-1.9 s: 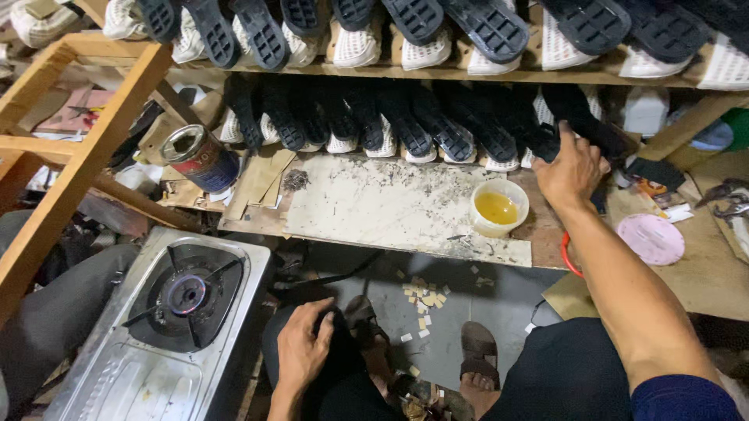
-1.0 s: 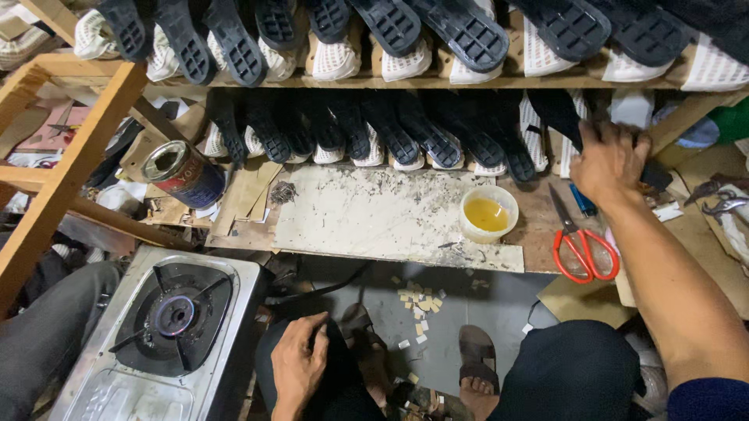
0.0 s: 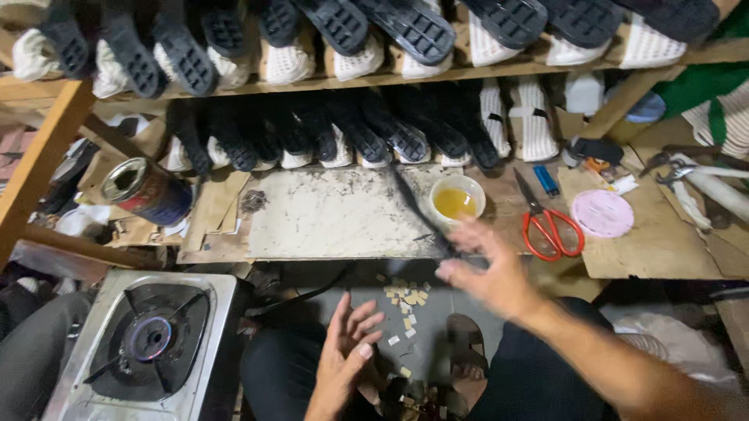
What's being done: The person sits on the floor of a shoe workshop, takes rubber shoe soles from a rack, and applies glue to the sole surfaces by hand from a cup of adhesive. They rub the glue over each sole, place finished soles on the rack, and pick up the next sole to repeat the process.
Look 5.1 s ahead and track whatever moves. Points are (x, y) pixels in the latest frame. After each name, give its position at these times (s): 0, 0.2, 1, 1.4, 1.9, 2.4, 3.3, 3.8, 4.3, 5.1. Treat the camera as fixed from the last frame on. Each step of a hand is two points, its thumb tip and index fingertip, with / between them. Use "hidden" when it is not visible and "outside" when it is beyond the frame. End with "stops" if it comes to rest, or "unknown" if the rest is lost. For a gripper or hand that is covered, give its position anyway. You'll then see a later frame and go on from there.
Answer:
black rubber shoe sole: (424, 215) (370, 332) (349, 362) (362, 360) (376, 348) (371, 344) (373, 358) (361, 340) (361, 336) (351, 323)
left hand: (361, 337)/(346, 297) (350, 316)/(350, 291) (340, 348)/(352, 343) (347, 338)/(361, 323) (370, 327)/(385, 305) (368, 326)/(378, 302) (371, 339)/(386, 310) (336, 313)/(362, 296) (368, 348)/(370, 326) (364, 353)/(358, 307)
right hand: (450, 271)/(459, 223) (424, 348)/(412, 296) (442, 246)/(451, 212) (450, 238)/(455, 209) (421, 312)/(400, 291) (412, 336)/(390, 315) (405, 344)/(387, 323) (405, 365)/(392, 315) (420, 271)/(417, 237) (447, 229)/(455, 209)

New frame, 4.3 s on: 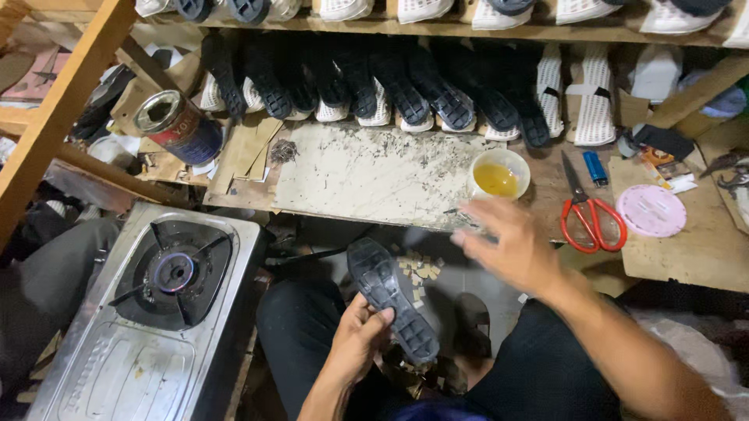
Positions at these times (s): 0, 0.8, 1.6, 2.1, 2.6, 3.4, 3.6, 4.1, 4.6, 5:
black rubber shoe sole: (392, 299) (386, 286) (406, 292) (396, 274) (370, 249) (396, 312) (390, 310) (391, 305) (399, 297) (407, 309)
left hand: (392, 312)/(396, 291) (389, 317)/(386, 271) (402, 319)/(408, 268) (392, 295)/(394, 250) (388, 283)/(370, 245) (402, 315)/(402, 277) (393, 312)/(391, 275) (389, 303)/(390, 269) (399, 296)/(403, 260) (407, 307)/(413, 265)
right hand: (459, 242)/(461, 207) (489, 203)/(500, 184) (448, 286)/(419, 280) (444, 304)/(415, 299) (428, 293)/(422, 248) (458, 219)/(456, 187) (471, 203)/(485, 171) (477, 208)/(489, 182) (462, 244)/(458, 227) (444, 272)/(419, 251)

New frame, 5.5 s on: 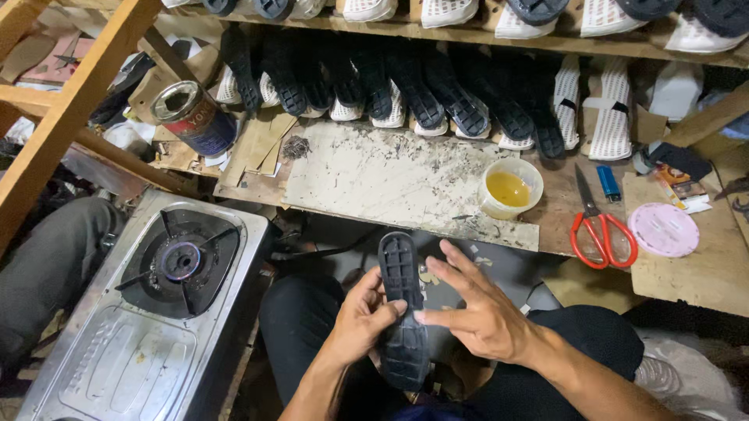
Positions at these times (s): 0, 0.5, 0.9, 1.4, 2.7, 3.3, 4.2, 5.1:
black rubber shoe sole: (401, 310) (387, 290) (400, 280) (386, 299) (383, 278) (387, 360) (441, 301) (514, 171)
left hand: (405, 307)/(409, 270) (377, 275)/(376, 255) (409, 309)/(404, 270) (388, 312)/(388, 282) (378, 282)/(375, 253) (366, 392)/(386, 372) (312, 275)/(325, 266) (292, 273)/(292, 273)
right hand: (448, 311)/(421, 307) (439, 315)/(420, 297) (431, 306)/(418, 266) (507, 216)/(521, 208) (430, 326)/(409, 326) (455, 351)/(406, 315) (516, 339)/(492, 282) (523, 195)/(548, 137)

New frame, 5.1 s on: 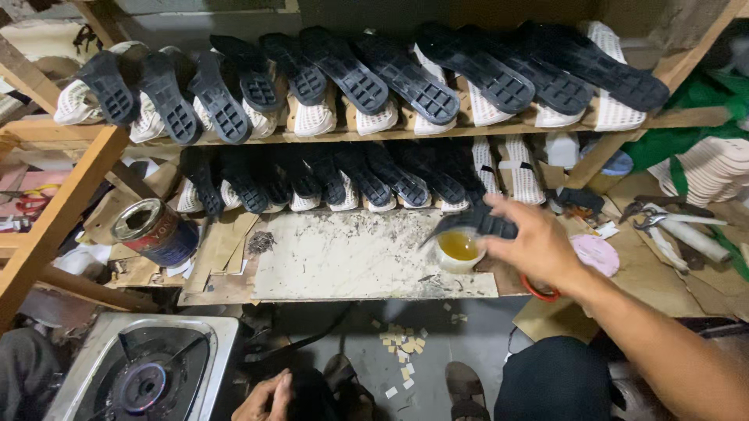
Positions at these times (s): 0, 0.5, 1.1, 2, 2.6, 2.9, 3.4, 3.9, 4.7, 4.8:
black rubber shoe sole: (470, 225) (499, 171) stops
black rubber shoe sole: (109, 88) (109, 88) (109, 88) hidden hidden hidden hidden hidden (126, 67) (125, 65)
left hand: (287, 366)/(287, 367) (305, 351)/(301, 369) (322, 356)/(312, 373) outside outside outside unknown
right hand: (484, 244)/(490, 195) (508, 186)/(522, 141) (607, 211)/(557, 189) outside/(444, 413) outside/(417, 418) outside outside/(421, 414) (435, 399)/(420, 378) unknown

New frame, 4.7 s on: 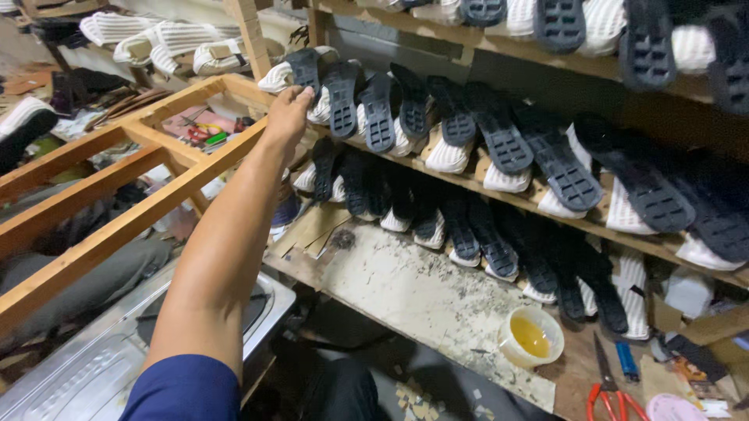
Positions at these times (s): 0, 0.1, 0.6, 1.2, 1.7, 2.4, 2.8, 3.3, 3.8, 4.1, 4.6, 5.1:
black rubber shoe sole: (304, 72) (304, 69) (343, 215) outside outside outside (390, 410) outside (388, 413) outside outside outside
left hand: (321, 67)/(318, 70) (319, 58)/(324, 69) (337, 260)/(336, 230) outside (384, 404)/(392, 360) (376, 364)/(421, 366) (355, 377)/(393, 333) (360, 386)/(401, 355) (360, 376)/(398, 342) (380, 395)/(415, 362) (392, 406)/(432, 394) (344, 391)/(371, 397)

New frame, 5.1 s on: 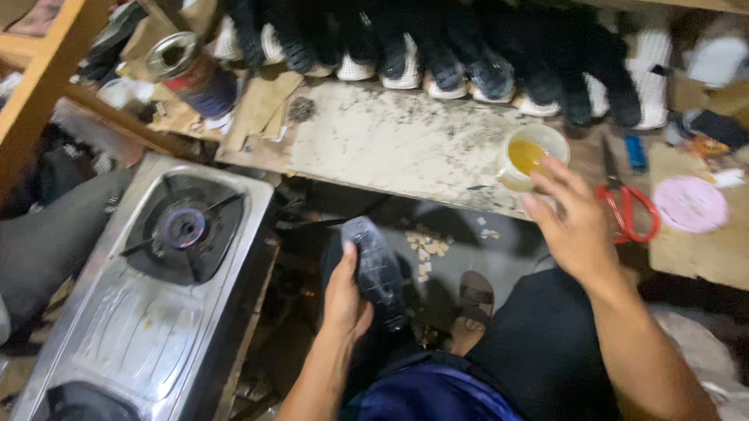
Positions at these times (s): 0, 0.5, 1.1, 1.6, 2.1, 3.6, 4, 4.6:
black rubber shoe sole: (378, 275) (390, 279) (443, 273) (430, 260) (432, 252) (411, 231) (461, 284) (424, 266)
left hand: (350, 245)/(379, 243) (370, 258)/(390, 252) (433, 249)/(454, 242) (405, 225)/(434, 222) (433, 280)/(441, 250) (421, 262)/(411, 221) (376, 275)/(419, 268) (418, 277)/(427, 247)
right hand: (527, 203)/(531, 178) (517, 193)/(533, 163) (493, 265)/(472, 243) (481, 287)/(456, 280) (467, 279)/(468, 235) (466, 279)/(473, 233) (503, 255)/(514, 188) (511, 195)/(525, 166)

